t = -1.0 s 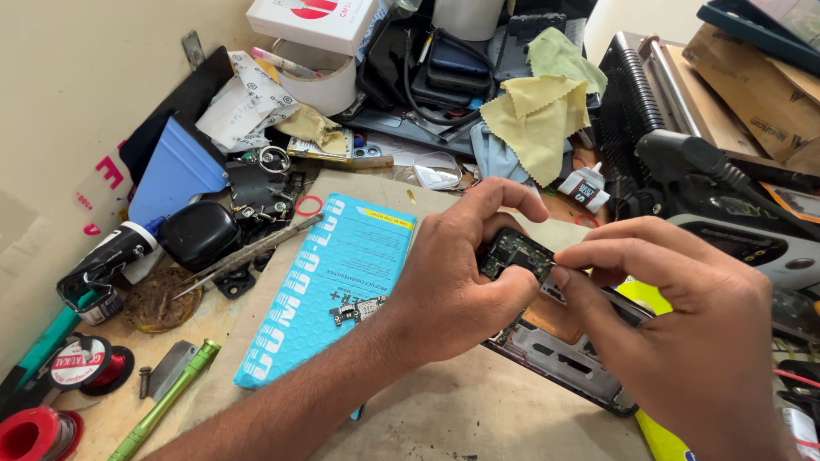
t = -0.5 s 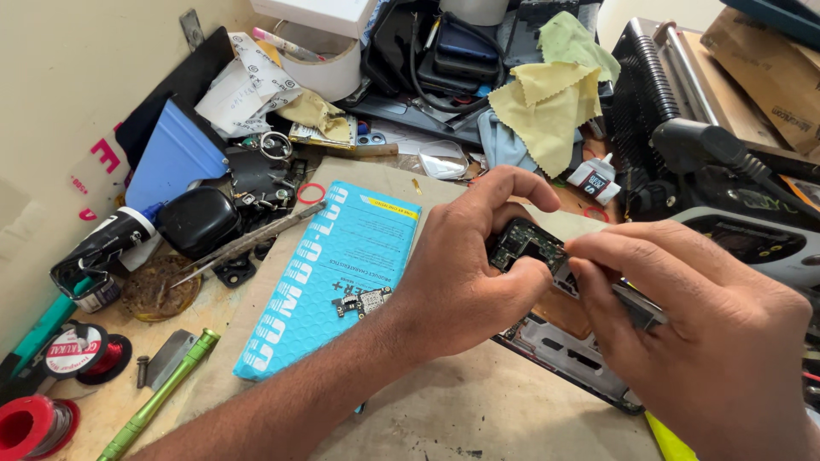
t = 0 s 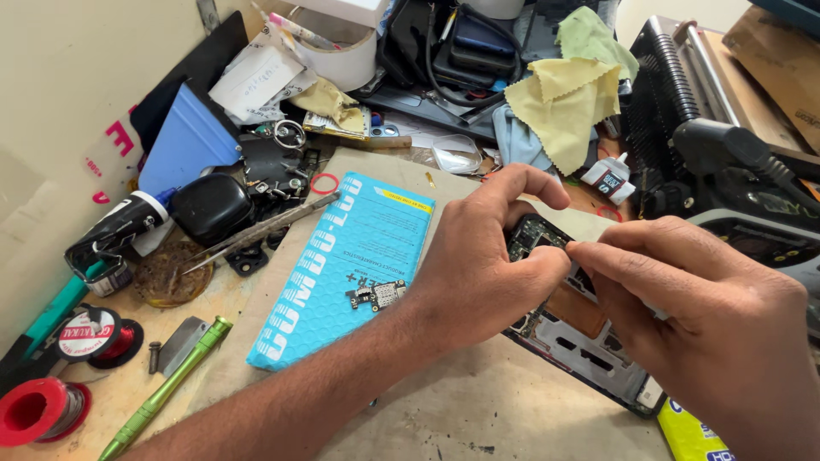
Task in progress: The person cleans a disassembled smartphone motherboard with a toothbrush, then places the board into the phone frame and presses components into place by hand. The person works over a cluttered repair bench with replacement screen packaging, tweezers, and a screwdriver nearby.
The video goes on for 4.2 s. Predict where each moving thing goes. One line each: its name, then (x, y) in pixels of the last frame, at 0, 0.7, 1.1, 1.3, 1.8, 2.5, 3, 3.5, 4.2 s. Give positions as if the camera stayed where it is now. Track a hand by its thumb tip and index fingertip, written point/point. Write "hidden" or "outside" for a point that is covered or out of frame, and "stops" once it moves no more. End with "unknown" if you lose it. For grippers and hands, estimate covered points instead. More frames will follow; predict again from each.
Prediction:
open black phone frame with motherboard: (584, 314) (583, 316) (583, 315) (583, 315) (586, 316) (587, 315) (586, 316) (585, 319) (609, 322)
left hand: (547, 252)/(553, 204) (545, 247)/(550, 205) (544, 247)/(549, 207) (544, 249)/(549, 206) (551, 247)/(554, 205) (554, 247)/(554, 205) (552, 249)/(554, 204) (552, 252)/(564, 207) (565, 262)/(583, 201)
right hand: (592, 278)/(581, 238) (592, 276)/(582, 240) (592, 278)/(580, 245) (597, 278)/(582, 242) (593, 269)/(586, 236) (597, 271)/(583, 235) (597, 276)/(583, 238) (589, 277)/(575, 244) (620, 280)/(616, 231)

